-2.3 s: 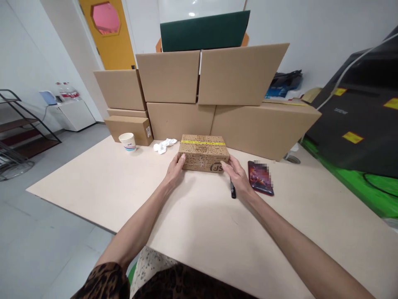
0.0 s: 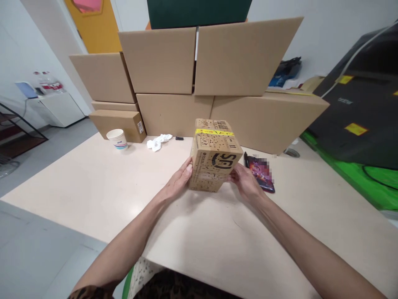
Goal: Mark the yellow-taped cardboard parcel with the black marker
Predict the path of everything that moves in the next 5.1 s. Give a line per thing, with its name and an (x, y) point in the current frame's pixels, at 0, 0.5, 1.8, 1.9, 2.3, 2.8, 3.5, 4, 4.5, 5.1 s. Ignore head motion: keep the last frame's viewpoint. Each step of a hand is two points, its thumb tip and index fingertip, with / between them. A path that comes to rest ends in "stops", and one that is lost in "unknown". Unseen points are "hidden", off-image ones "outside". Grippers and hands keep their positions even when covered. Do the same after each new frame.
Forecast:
yellow-taped cardboard parcel: (214, 155) (211, 163) (205, 164) (204, 167) (198, 154) (190, 150) (198, 147) (202, 161) (211, 169) (209, 166)
left hand: (193, 164)/(199, 156) (186, 162)/(188, 155) (185, 163)/(195, 154) (189, 169)/(194, 151) (178, 153)/(178, 148) (176, 153)/(178, 157) (160, 146)/(174, 154) (167, 151)/(177, 162) (176, 155)/(186, 160) (178, 154)/(186, 153)
right hand: (229, 158)/(220, 163) (240, 151)/(225, 158) (247, 156)/(232, 151) (253, 159)/(236, 149) (231, 162)/(226, 147) (231, 157)/(228, 153) (235, 143)/(231, 138) (231, 148)/(223, 152) (238, 148)/(228, 147) (234, 147)/(223, 150)

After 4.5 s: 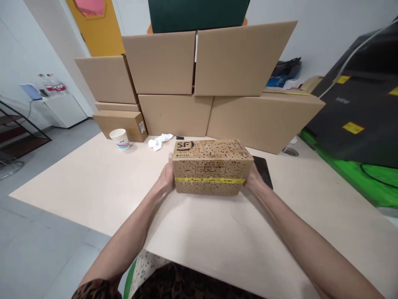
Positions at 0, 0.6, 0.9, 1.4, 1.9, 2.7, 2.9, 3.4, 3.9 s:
yellow-taped cardboard parcel: (211, 167) (209, 164) (208, 163) (210, 161) (202, 148) (202, 158) (209, 160) (215, 157) (205, 154)
left hand: (176, 153)/(186, 158) (178, 152)/(187, 151) (174, 148)/(186, 150) (182, 153)/(189, 150) (174, 155)/(171, 140) (170, 170)/(155, 134) (199, 186)/(172, 138) (199, 188)/(183, 145) unknown
right hand: (236, 147)/(228, 146) (233, 145)/(222, 148) (239, 140)/(224, 143) (237, 141)/(225, 147) (244, 139)/(233, 142) (233, 180)/(221, 152) (223, 184)/(214, 163) (221, 170)/(223, 153) (221, 168)/(225, 137)

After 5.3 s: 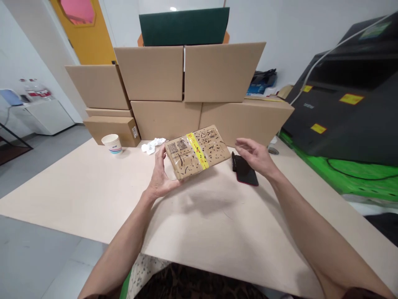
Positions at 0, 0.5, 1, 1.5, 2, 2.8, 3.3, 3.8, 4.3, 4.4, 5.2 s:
black marker: (234, 162) (233, 163) (233, 168) (234, 170) hidden (206, 180) (226, 178) hidden hidden (237, 172) hidden
left hand: (188, 182)/(166, 142) (187, 180)/(165, 142) (188, 181)/(166, 143) (187, 180)/(166, 143) (187, 181)/(167, 144) (189, 183)/(171, 145) stops
right hand: (236, 149)/(233, 142) (236, 163)/(233, 166) (233, 164)/(231, 168) unknown

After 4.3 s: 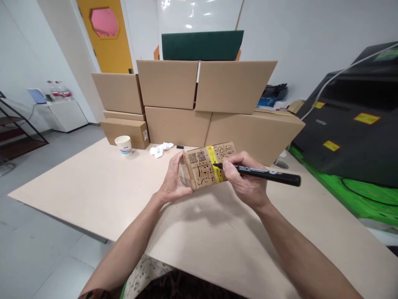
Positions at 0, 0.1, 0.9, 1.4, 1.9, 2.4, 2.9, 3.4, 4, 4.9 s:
yellow-taped cardboard parcel: (210, 165) (210, 166) (209, 166) (211, 167) (212, 167) (210, 167) (209, 167) (210, 167) (210, 167) (197, 153)
black marker: (257, 173) (252, 175) (259, 173) (250, 162) (263, 158) (273, 168) (263, 177) (272, 186) (257, 186) (227, 199)
left hand: (196, 190)/(183, 151) (195, 190)/(183, 151) (194, 189)/(183, 151) (194, 190)/(184, 152) (194, 190)/(185, 152) (195, 190)/(184, 152) (194, 189)/(184, 152) (194, 189)/(183, 151) (194, 188)/(183, 151) (189, 179)/(171, 144)
right hand: (222, 162)/(224, 171) (221, 164)/(224, 173) (229, 160)/(232, 169) (226, 152)/(229, 162) (230, 147)/(233, 158) (235, 156)/(238, 166) (234, 167)/(238, 177) (234, 176)/(239, 186) (230, 175)/(233, 184) (229, 191)/(218, 190)

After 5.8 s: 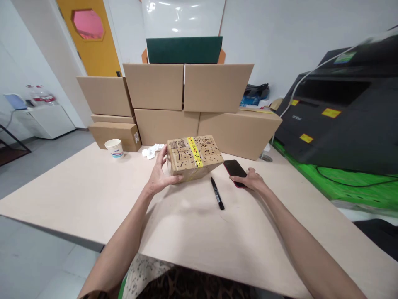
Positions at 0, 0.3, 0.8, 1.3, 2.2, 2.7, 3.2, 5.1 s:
yellow-taped cardboard parcel: (194, 158) (194, 158) (198, 170) (197, 167) (190, 161) (183, 161) (189, 161) (191, 166)
smartphone with a red edge: (236, 173) (238, 174) (266, 157) (257, 169) (234, 182) stops
left hand: (182, 178)/(167, 144) (181, 183)/(167, 145) (181, 197)/(168, 156) (184, 192)/(169, 153) (184, 173)/(167, 148) (167, 157)/(165, 156) unknown
right hand: (231, 176)/(247, 170) (233, 174)/(243, 173) (263, 160)/(262, 157) (252, 169)/(256, 160) (234, 188)/(238, 181) unknown

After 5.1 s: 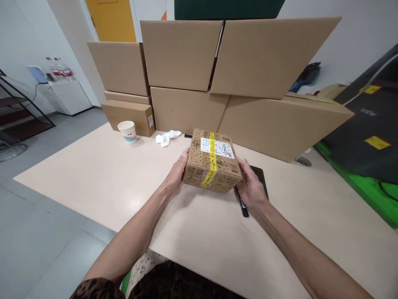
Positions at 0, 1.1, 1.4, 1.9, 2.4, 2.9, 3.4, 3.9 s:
yellow-taped cardboard parcel: (212, 160) (230, 154) (219, 156) (216, 155) (228, 153) (252, 154) (234, 151) (224, 164)
black marker: (241, 202) (241, 202) (241, 202) (243, 179) hidden hidden hidden hidden
left hand: (187, 150)/(197, 147) (206, 173)/(194, 147) (202, 166)/(197, 158) (203, 169)/(199, 162) (203, 171)/(194, 149) (206, 187)/(202, 153) (202, 182)/(193, 148) (199, 188)/(188, 146)
right hand: (243, 161)/(231, 155) (252, 194)/(249, 172) (230, 199)/(233, 178) (238, 182)/(235, 175) (247, 191)/(245, 172) (260, 186)/(249, 177) (251, 199)/(241, 179) (264, 202)/(250, 177)

